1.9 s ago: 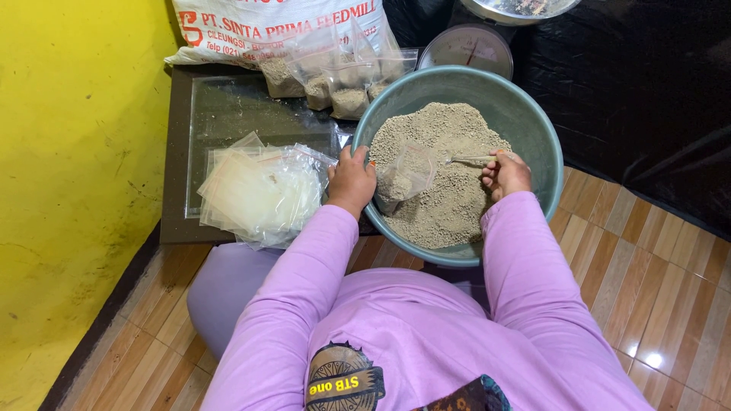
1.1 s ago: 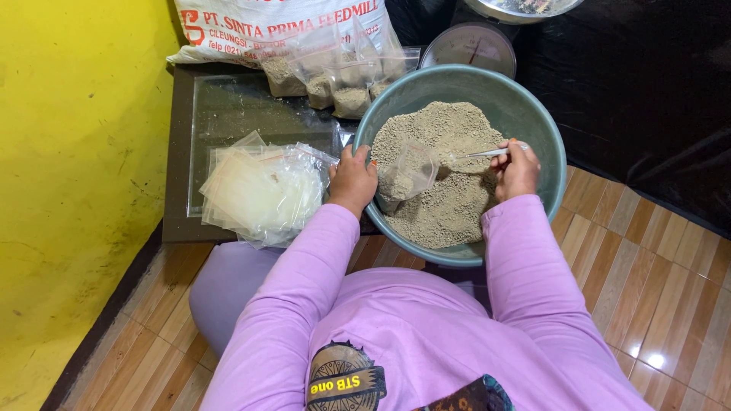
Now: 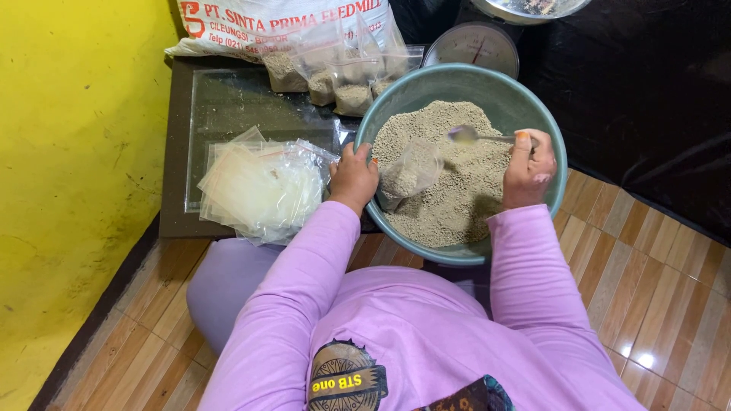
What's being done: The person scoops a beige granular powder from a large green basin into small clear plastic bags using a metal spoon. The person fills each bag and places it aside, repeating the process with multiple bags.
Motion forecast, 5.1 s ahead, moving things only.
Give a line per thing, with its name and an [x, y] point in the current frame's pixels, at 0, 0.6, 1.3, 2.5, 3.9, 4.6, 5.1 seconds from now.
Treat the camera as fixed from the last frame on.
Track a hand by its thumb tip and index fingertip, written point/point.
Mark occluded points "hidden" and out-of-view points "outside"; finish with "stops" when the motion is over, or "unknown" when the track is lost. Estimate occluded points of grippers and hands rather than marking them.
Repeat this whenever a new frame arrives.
metal spoon: [489, 137] [506, 147] [483, 160] [477, 147] [450, 219] [453, 225] [455, 230]
small clear plastic bag: [408, 174] [408, 173] [411, 172] [407, 175] [410, 171] [405, 158] outside
right hand: [524, 136]/[516, 135] [534, 151]/[528, 146] [511, 153]/[505, 152] [532, 136]/[525, 136] [473, 219]/[465, 211] [410, 166]/[414, 169] outside

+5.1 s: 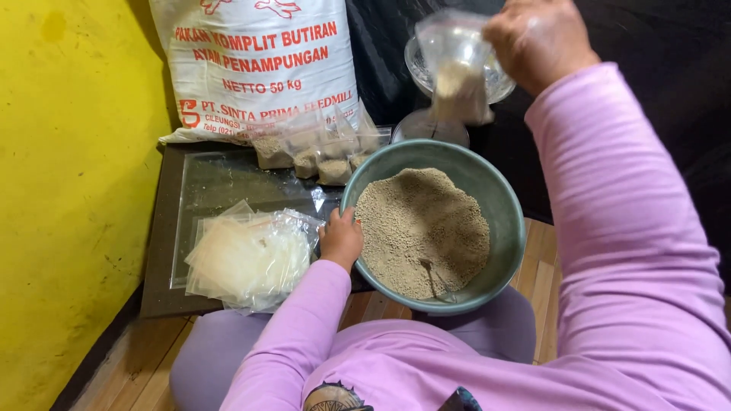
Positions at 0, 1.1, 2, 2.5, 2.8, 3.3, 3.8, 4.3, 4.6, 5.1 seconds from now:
small clear plastic bag: [457, 71] [468, 81] [468, 81] [462, 82] [467, 57] [403, 239] [403, 264] [407, 267] [406, 266] [393, 265]
left hand: [355, 222]/[354, 209] [384, 232]/[382, 236] [388, 236]/[390, 233] [387, 243]/[388, 221] [390, 239]/[389, 219] [377, 233]/[373, 206] [383, 248]/[383, 246] stops
right hand: [494, 26]/[496, 42] [449, 284]/[464, 287] [445, 256]/[448, 262] [476, 90]/[485, 89] [501, 32]/[493, 40] [418, 221]/[411, 228] [418, 251]/[411, 251] [428, 256]/[426, 258] [426, 258]/[422, 252] [397, 259]/[400, 252]

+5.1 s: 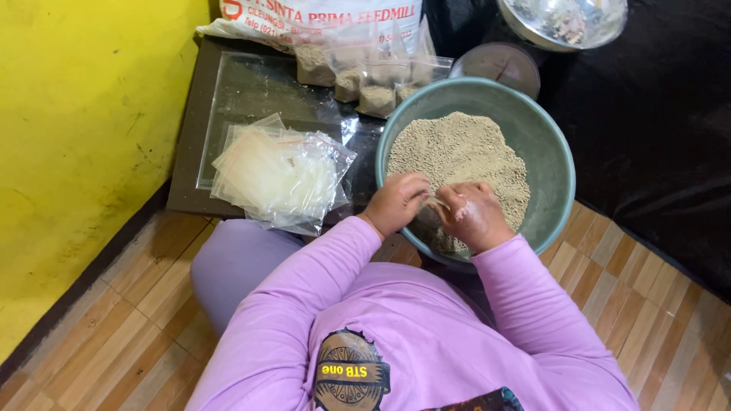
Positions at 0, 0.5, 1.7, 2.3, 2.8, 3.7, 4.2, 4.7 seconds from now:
small clear plastic bag: [432, 215] [416, 190] [394, 101] [390, 96] [386, 90] stops
left hand: [428, 195]/[432, 192] [350, 184]/[352, 167] [286, 149]/[296, 151] [288, 152]/[297, 152] [244, 155]/[250, 151] [242, 180]/[230, 169] [236, 178]/[235, 175] [257, 142]/[257, 140]
right hand: [436, 210]/[442, 203] [444, 184]/[447, 188] [412, 81]/[418, 87] [426, 74]/[428, 67] [471, 164]/[483, 174] [519, 207]/[523, 196] [517, 208]/[520, 198] [511, 208]/[509, 209]

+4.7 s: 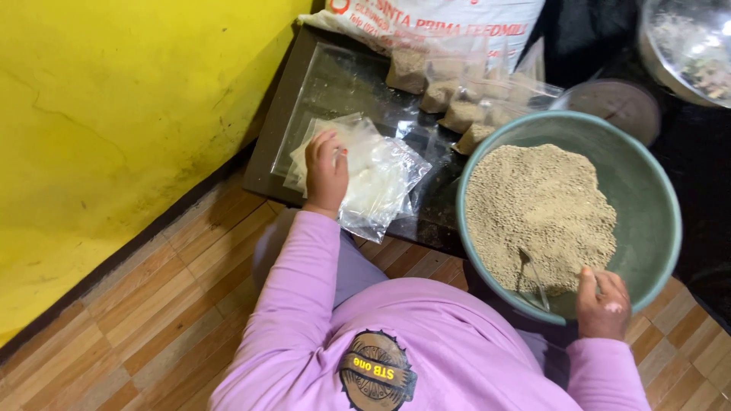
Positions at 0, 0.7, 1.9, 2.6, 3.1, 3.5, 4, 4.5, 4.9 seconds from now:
small clear plastic bag: [323, 154] [510, 228] [497, 222] [503, 223] [505, 220] [502, 217] [517, 234] [519, 245] [508, 241]
left hand: [343, 151]/[343, 149] [514, 212]/[522, 203] [493, 213]/[491, 216] [513, 219]/[497, 233] [497, 217]/[486, 227] [511, 230]/[492, 236] [518, 230]/[516, 217] [532, 250]/[530, 248] [489, 211]/[492, 205]
right hand: [589, 272]/[585, 270] [518, 233]/[512, 228] [504, 239]/[506, 224] [502, 232]/[501, 229] [524, 223]/[523, 226] [500, 234]/[505, 218] [530, 223]/[533, 232] [523, 226]/[524, 228] [521, 228]/[521, 229]

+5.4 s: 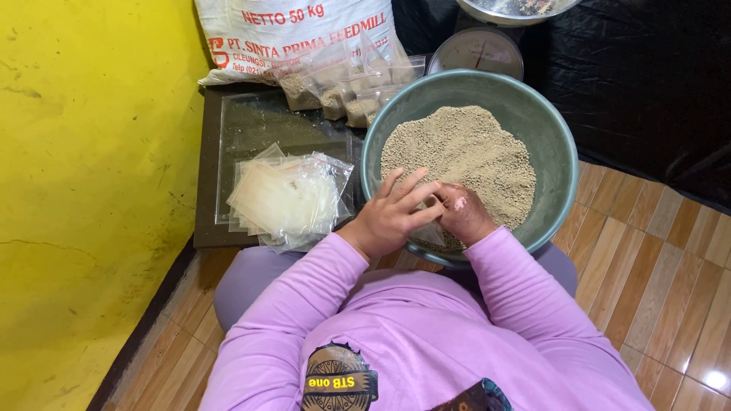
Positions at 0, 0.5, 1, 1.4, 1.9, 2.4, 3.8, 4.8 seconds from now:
metal spoon: hidden hidden hidden hidden hidden [462, 230] [438, 163] [451, 184]
small clear plastic bag: [425, 223] [423, 213] [418, 205] [415, 196] [419, 195] [416, 194] [400, 185] [397, 186]
left hand: [433, 215]/[443, 205] [427, 218]/[436, 222] [427, 226]/[423, 224] [417, 213]/[415, 212] [415, 207]/[414, 206] [411, 196]/[411, 194] [389, 187]/[388, 188] [385, 188]/[385, 188]
right hand: [428, 199]/[425, 198] [429, 200]/[419, 186] [435, 192]/[429, 183] [435, 203]/[434, 190] [440, 192]/[441, 192] [449, 175]/[450, 174] [449, 168]/[440, 164] [470, 188]/[461, 186]

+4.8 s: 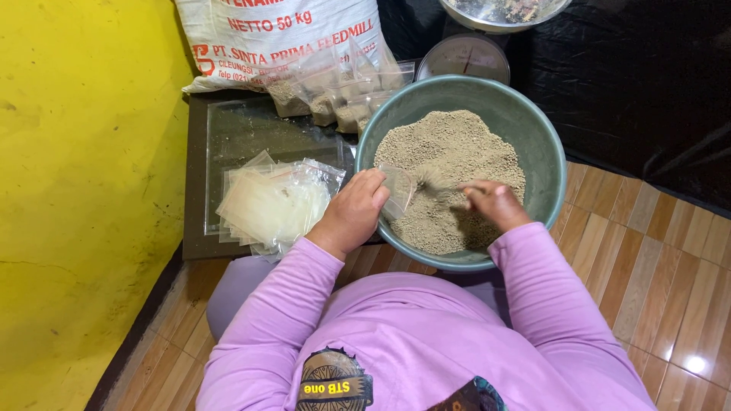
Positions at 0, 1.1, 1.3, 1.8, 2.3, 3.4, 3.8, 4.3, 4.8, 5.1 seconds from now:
metal spoon: [448, 188] [431, 176] [421, 163] [454, 138] [486, 139] [502, 160] [498, 159] [495, 151] [497, 151] [468, 164]
small clear plastic bag: [395, 192] [394, 195] [389, 197] [389, 198] [406, 196] [413, 203] [411, 201] [413, 188] [435, 189] [433, 188]
left hand: [383, 194]/[383, 194] [382, 198]/[381, 201] [378, 199]/[378, 202] [378, 199]/[379, 202] [397, 196]/[396, 196] [406, 203]/[408, 200] [406, 200]/[406, 198] [407, 177]/[407, 178] [439, 174]/[437, 177] [429, 171]/[430, 171]
right hand: [466, 191]/[457, 189] [436, 185]/[431, 181] [436, 169]/[427, 164] [465, 141]/[460, 134] [487, 145]/[488, 140] [526, 148]/[525, 156] [519, 153]/[514, 152] [536, 142]/[525, 144] [538, 141]/[528, 142] [483, 159]/[478, 156]

